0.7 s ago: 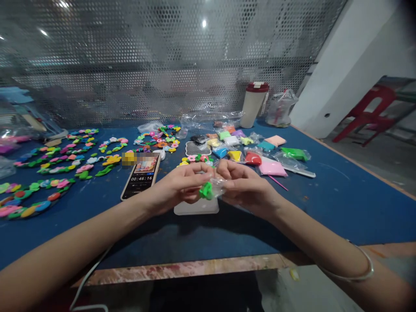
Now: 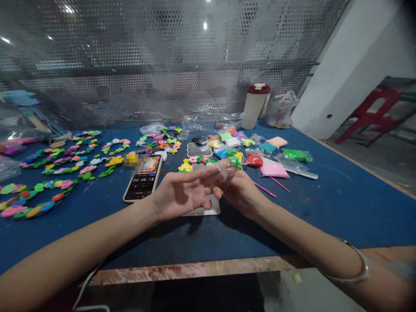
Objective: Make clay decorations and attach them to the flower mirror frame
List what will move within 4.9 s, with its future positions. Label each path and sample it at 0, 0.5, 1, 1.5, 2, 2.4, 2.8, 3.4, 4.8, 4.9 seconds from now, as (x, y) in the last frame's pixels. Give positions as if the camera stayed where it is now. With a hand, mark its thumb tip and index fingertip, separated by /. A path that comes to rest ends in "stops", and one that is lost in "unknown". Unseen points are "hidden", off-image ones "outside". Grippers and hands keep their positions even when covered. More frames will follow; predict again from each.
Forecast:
green clay lump: (233, 162) (214, 167) (216, 170) (216, 169) (220, 172) (216, 165) (215, 166) (229, 169) (211, 181) (212, 179)
small clear plastic wrapper: (227, 170) (207, 165) (207, 163) (203, 164) (206, 164) (207, 165) (203, 165) (205, 167) stops
left hand: (204, 172)/(223, 172) (211, 168)/(206, 172) (210, 168)/(211, 170) (213, 171)/(203, 174) (211, 163)/(204, 172) (205, 159)/(200, 166) (209, 162)/(200, 170) (205, 157)/(200, 169) (214, 173)/(206, 176) (213, 170)/(205, 174)
right hand: (214, 181)/(217, 176) (216, 173)/(218, 166) (212, 176)/(208, 161) (212, 180)/(206, 169) (212, 177)/(207, 165) (220, 171)/(212, 159) (224, 170)/(212, 158) (225, 172)/(214, 167) (209, 176)/(216, 189) (210, 174)/(218, 186)

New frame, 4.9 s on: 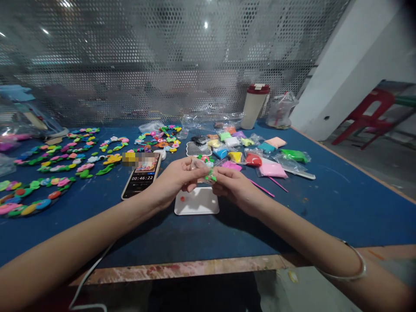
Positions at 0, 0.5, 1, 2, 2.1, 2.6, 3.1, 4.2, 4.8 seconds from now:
green clay lump: (211, 178) (221, 176) (233, 160) hidden hidden (214, 175) (211, 177) hidden (222, 174)
small clear plastic wrapper: (203, 169) (209, 171) (211, 164) (206, 166) (206, 164) (207, 170) (204, 175) (207, 179) (210, 175)
left hand: (213, 169)/(205, 173) (216, 170)/(206, 174) (207, 160)/(202, 164) (197, 158)/(200, 162) (199, 160)/(201, 164) (211, 171)/(209, 171) (208, 174)/(204, 177) (211, 174)/(217, 180) (206, 168)/(211, 172)
right hand: (209, 173)/(218, 185) (218, 168)/(221, 182) (226, 163)/(223, 151) (220, 182)/(221, 183) (225, 166)/(224, 171) (217, 176)/(224, 183) (216, 180)/(217, 182) (216, 177)/(200, 167) (218, 180)/(206, 159)

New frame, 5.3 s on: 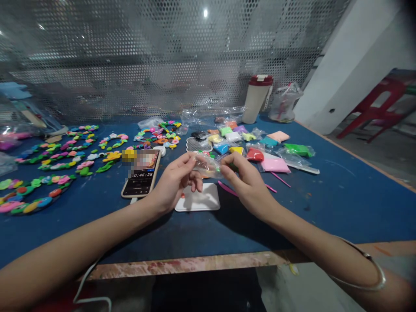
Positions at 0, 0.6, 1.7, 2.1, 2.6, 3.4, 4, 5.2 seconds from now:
green clay lump: hidden hidden hidden (234, 167) (253, 157) hidden hidden (213, 168)
small clear plastic wrapper: (207, 165) (205, 169) (205, 170) (211, 163) (214, 157) (215, 164) (213, 163) (217, 163)
left hand: (200, 157)/(207, 163) (216, 170)/(204, 173) (212, 171)/(214, 165) (204, 158)/(217, 157) (208, 166)/(218, 160) (202, 161)/(217, 158) (212, 172)/(208, 167) (215, 172)/(216, 176)
right hand: (221, 165)/(223, 173) (222, 171)/(227, 179) (214, 182)/(198, 158) (221, 166)/(220, 168) (242, 158)/(233, 137) (234, 153)/(230, 163) (225, 157)/(233, 180) (220, 168)/(211, 169)

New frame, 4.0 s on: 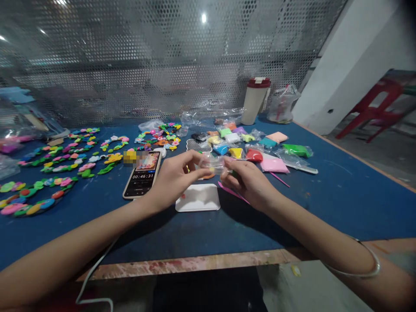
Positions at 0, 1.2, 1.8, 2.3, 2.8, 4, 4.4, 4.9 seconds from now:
green clay lump: hidden (213, 169) (224, 160) (253, 144) (239, 153) (225, 164) (223, 169) (229, 166)
small clear plastic wrapper: (213, 164) (216, 163) (213, 161) (224, 162) (218, 157) (218, 163) (217, 171) (217, 173)
left hand: (212, 172)/(208, 168) (215, 172)/(215, 176) (213, 173)/(217, 167) (214, 172)/(216, 167) (205, 168)/(202, 162) (207, 175)/(210, 148) (215, 174)/(212, 162) (210, 170)/(212, 166)
right hand: (224, 157)/(233, 180) (219, 168)/(211, 169) (230, 162)/(231, 155) (253, 143)/(255, 140) (235, 152)/(242, 148) (221, 167)/(230, 158) (225, 159)/(220, 166) (221, 168)/(213, 165)

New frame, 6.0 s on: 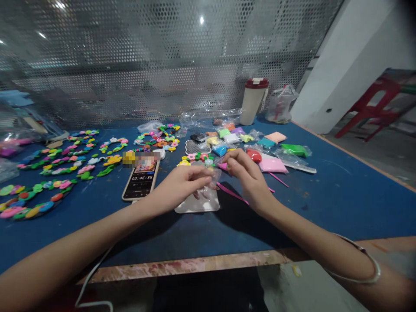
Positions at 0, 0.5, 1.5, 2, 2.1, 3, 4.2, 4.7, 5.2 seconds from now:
green clay lump: hidden hidden (247, 161) (235, 166) (236, 167) hidden hidden hidden (243, 171)
small clear plastic wrapper: (209, 182) (207, 198) (209, 189) (209, 196) (207, 201) (205, 194) (212, 201) (206, 196) (207, 193)
left hand: (216, 181)/(221, 180) (206, 191)/(214, 200) (212, 187)/(229, 179) (203, 190)/(231, 189) (202, 190)/(230, 190) (199, 185)/(229, 183) (201, 198)/(232, 204) (199, 187)/(229, 191) (201, 184)/(224, 178)
right hand: (227, 160)/(224, 166) (207, 185)/(189, 172) (235, 161)/(235, 159) (231, 169)/(240, 167) (231, 172)/(242, 167) (238, 165)/(224, 155) (240, 179)/(230, 173) (242, 177)/(237, 170) (245, 175)/(238, 170)

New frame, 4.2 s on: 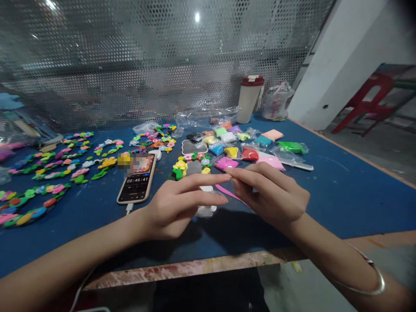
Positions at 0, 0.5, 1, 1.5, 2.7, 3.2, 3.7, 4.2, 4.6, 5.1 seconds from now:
green clay lump: hidden hidden (238, 171) hidden (228, 178) (220, 181) (219, 175) (231, 173) (226, 176) hidden
small clear plastic wrapper: (205, 204) (199, 198) (202, 195) hidden (210, 176) (204, 175) (205, 176) (209, 181) (204, 185) (206, 174)
left hand: (195, 200)/(226, 206) (192, 189)/(222, 193) (196, 185)/(218, 179) (205, 192)/(223, 186) (206, 177)/(211, 179) (205, 176)/(206, 168) (208, 176)/(209, 174) (211, 186)/(206, 189) (210, 189)/(206, 197) (207, 171)/(207, 177)
right hand: (234, 180)/(222, 175) (236, 177)/(229, 172) (239, 175)/(232, 171) (207, 197)/(183, 185) (213, 181)/(220, 185) (205, 185)/(214, 187) (213, 177)/(216, 179) (219, 173)/(225, 178) (208, 178)/(212, 180) (210, 169)/(213, 177)

